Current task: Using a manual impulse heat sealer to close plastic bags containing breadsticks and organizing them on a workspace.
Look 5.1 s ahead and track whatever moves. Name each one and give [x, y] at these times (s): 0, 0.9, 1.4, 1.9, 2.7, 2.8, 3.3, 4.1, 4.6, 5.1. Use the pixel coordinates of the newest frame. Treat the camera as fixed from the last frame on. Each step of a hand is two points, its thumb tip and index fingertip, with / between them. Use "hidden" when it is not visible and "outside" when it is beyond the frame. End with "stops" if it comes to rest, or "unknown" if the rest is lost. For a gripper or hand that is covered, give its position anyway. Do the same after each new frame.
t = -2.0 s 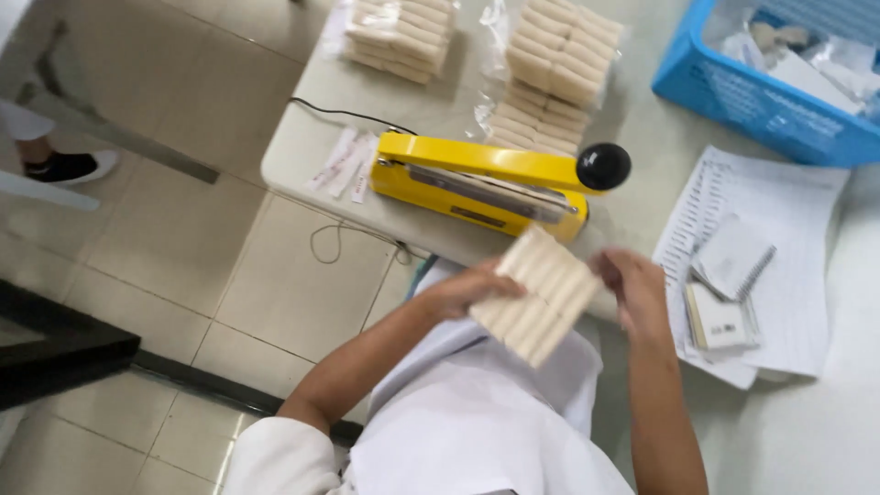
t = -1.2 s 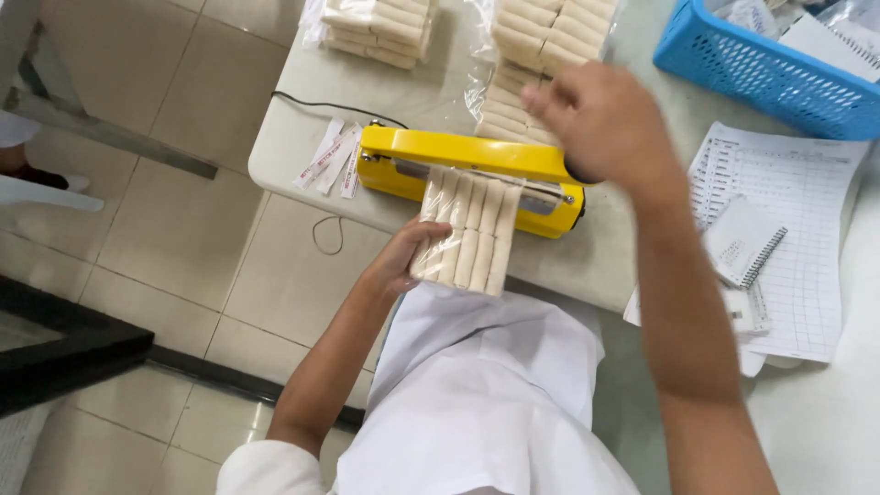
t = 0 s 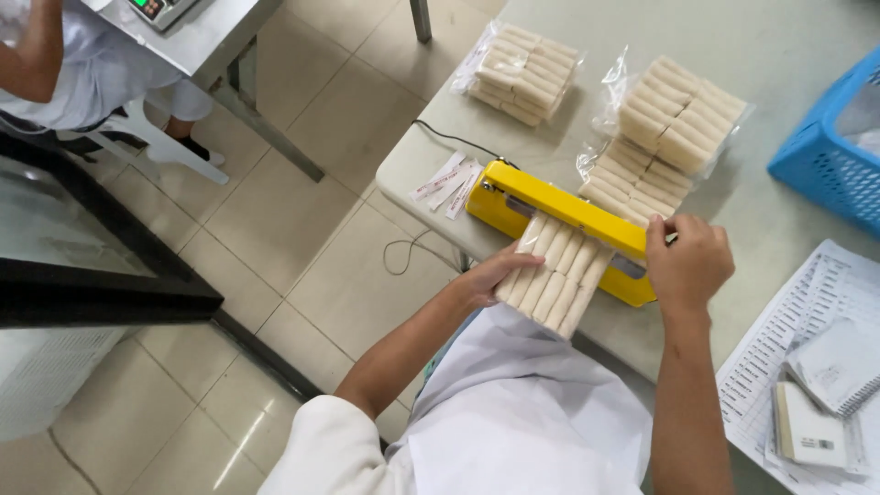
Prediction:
clear bag of breadsticks: [555, 274] [610, 292] [608, 291] [608, 292] [599, 288] [599, 288] [607, 300] [622, 309] [611, 302] [601, 297]
white paper label with red print: [436, 182] [436, 182] [447, 176] [439, 181] [607, 258] [627, 273] [648, 298] [645, 315] [643, 308] [627, 299]
left hand: [542, 261]/[548, 245] [472, 212]/[473, 207] [443, 190]/[442, 178] [431, 199]/[432, 196] [588, 246]/[595, 245] [605, 252]/[610, 257] [628, 267]/[634, 272] [618, 310]/[633, 301] [608, 292]/[629, 288] [610, 286]/[620, 280]
right hand: [659, 218]/[665, 235] [610, 316]/[634, 300] [629, 307]/[632, 298] [634, 308]/[631, 302] [623, 302]/[626, 294] [621, 304]/[626, 295] [611, 307]/[617, 295] [612, 305]/[620, 290] [633, 309]/[626, 293] [651, 312]/[637, 297]

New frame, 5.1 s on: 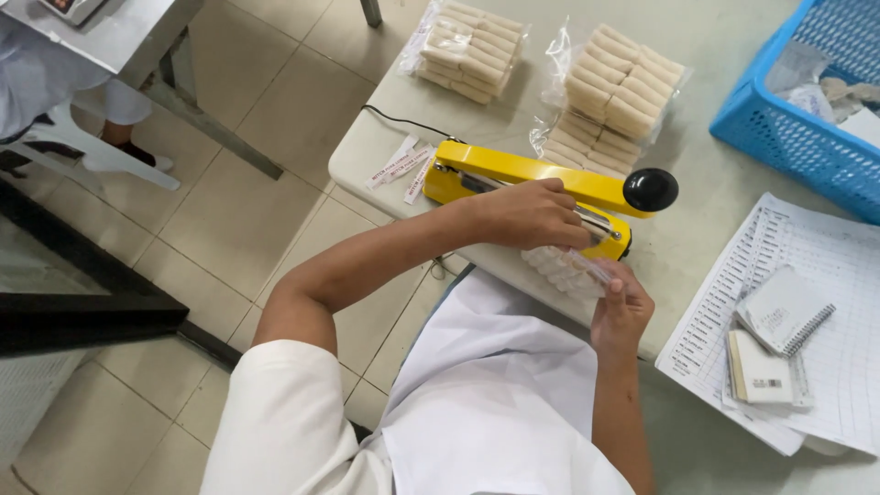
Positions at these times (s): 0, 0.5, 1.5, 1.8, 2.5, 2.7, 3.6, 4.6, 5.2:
clear bag of breadsticks: [567, 268] [572, 268] [533, 263] [520, 267] [522, 267] [521, 264] [473, 249] [475, 41] [475, 41]
clear bag of breadsticks: [590, 146] [590, 146] [590, 146] [590, 146] [590, 146] [590, 146] [590, 146] [677, 200] [663, 322]
white paper label with red print: [590, 267] [581, 263] [554, 211] [544, 212] [545, 214] [544, 211] [503, 202] [442, 18] [442, 18]
left hand: [573, 257]/[583, 250] [566, 250]/[574, 239] [537, 236]/[530, 227] [521, 237]/[519, 227] [527, 233]/[523, 226] [525, 230]/[521, 224] [467, 234]/[470, 212] [406, 42]/[380, 18] [640, 315]/[640, 291]
right hand: [615, 278]/[601, 264] [618, 276]/[598, 265] [595, 202]/[611, 203] [686, 126]/[660, 139] [611, 201]/[616, 216] [611, 194]/[619, 211] [703, 152]/[679, 157] [691, 217]/[696, 199] [685, 356]/[712, 305]

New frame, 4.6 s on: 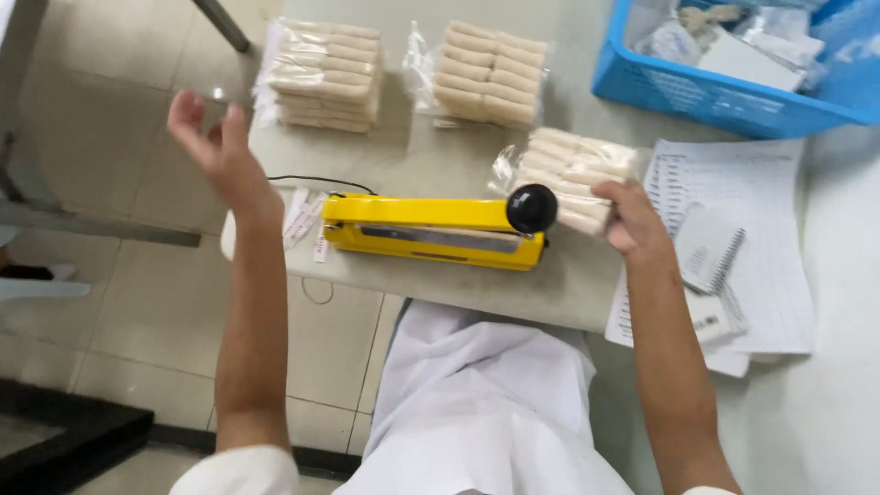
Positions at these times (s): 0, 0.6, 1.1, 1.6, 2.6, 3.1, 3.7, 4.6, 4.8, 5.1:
clear bag of breadsticks: [571, 179] [581, 337] [504, 299] [492, 292] [439, 285] [430, 295] [432, 294] [434, 290] stops
left hand: [231, 111]/[192, 94] [554, 331]/[548, 305] [484, 322]/[488, 271] [493, 295]/[486, 281] [439, 279]/[435, 271] [434, 280]/[432, 271] [436, 279]/[434, 268] stops
right hand: [588, 191]/[589, 170] [613, 344]/[624, 284] [505, 305]/[516, 295] [549, 238]/[552, 253] [517, 196]/[522, 215] [520, 203]/[528, 217] [521, 203]/[525, 219] [518, 204]/[525, 218] [516, 197]/[523, 207] [517, 206]/[521, 219]

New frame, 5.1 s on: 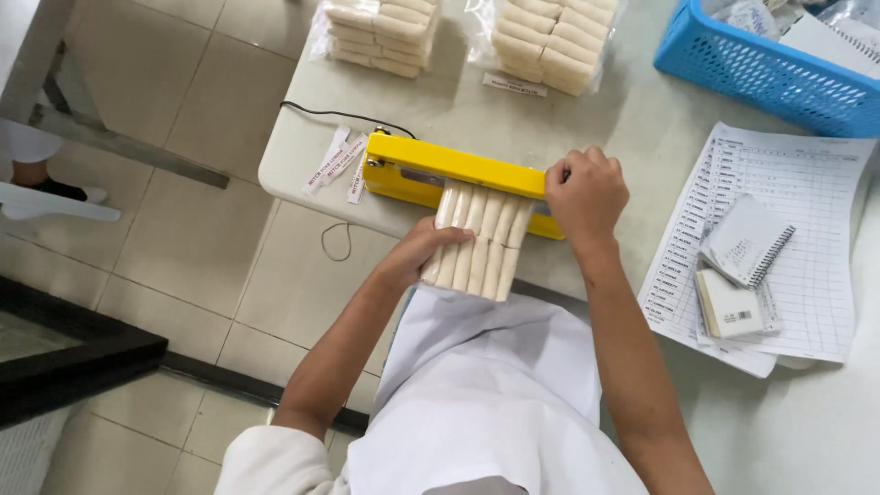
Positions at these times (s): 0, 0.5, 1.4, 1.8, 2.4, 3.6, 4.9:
clear bag of breadsticks: [476, 241] [476, 238] [478, 241] [477, 239] [503, 245] [527, 249] [532, 261]
white paper label with red print: [337, 162] [337, 162] [337, 162] [337, 162] [337, 162] [348, 159] [557, 265]
left hand: [477, 234]/[470, 229] [478, 231]/[473, 226] [475, 232]/[473, 227] [478, 230]/[473, 219] [482, 267]/[489, 236] [342, 173]/[338, 164] [541, 246]/[531, 248]
right hand: [564, 169]/[565, 183] [562, 164]/[571, 180] [566, 165]/[566, 184] [570, 160]/[566, 177] [534, 253]/[539, 242] [566, 254]/[572, 250] [547, 265]/[553, 257]

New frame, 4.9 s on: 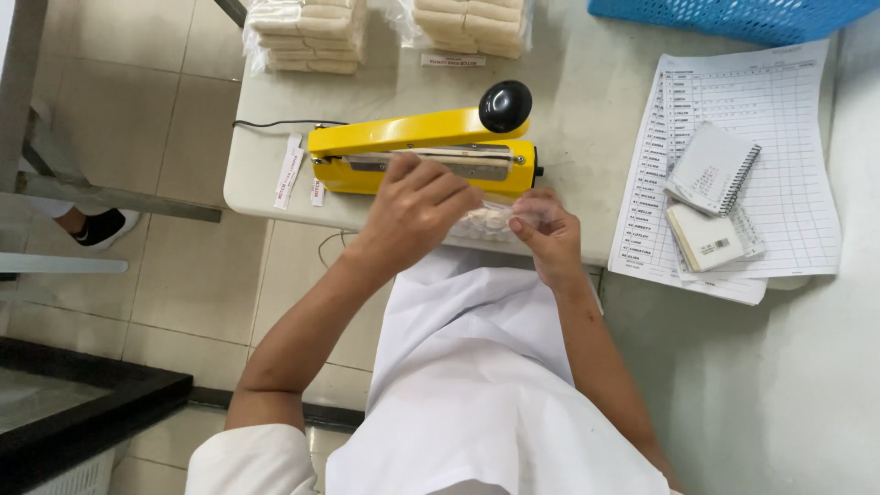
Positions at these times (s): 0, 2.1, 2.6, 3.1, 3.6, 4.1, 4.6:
white paper label with red print: [498, 209] [520, 215] [518, 209] [519, 217] [517, 214] [519, 213] [504, 203]
left hand: [484, 196]/[475, 200] [499, 197]/[494, 202] [499, 192]/[494, 198] [500, 198]/[494, 205] [493, 202]/[506, 199] [501, 220]/[495, 196] [492, 212]/[481, 188]

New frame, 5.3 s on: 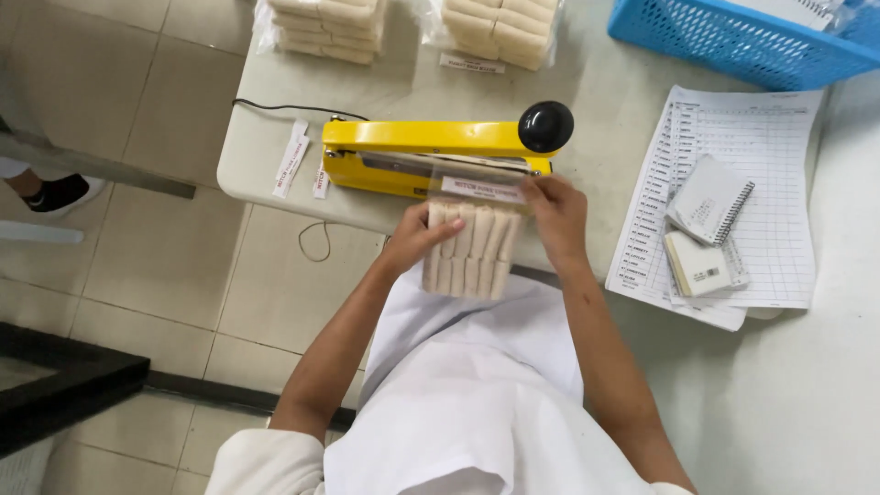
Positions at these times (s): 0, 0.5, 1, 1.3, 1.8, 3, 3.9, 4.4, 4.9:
clear bag of breadsticks: [470, 243] [445, 240] [449, 239] [449, 240] [448, 238] outside stops
white paper label with red print: [483, 190] [456, 172] [454, 172] [453, 173] [452, 173] outside outside stops
white paper label with red print: [472, 63] [472, 63] [472, 63] [472, 63] [472, 63] [472, 63] [472, 63] [394, 94] [335, 100]
left hand: [470, 227]/[462, 219] [438, 199]/[438, 192] [447, 194]/[441, 198] [447, 195]/[441, 198] [449, 194]/[441, 198] outside [440, 39]/[436, 44] [350, 101]/[389, 89] [328, 112]/[327, 99]
right hand: [520, 181]/[519, 185] [559, 76]/[546, 89] [519, 132]/[529, 153] [520, 136]/[527, 158] [519, 137]/[525, 161] [564, 230]/[570, 227] [557, 238]/[565, 231] [558, 241]/[570, 233] [562, 241]/[573, 233]

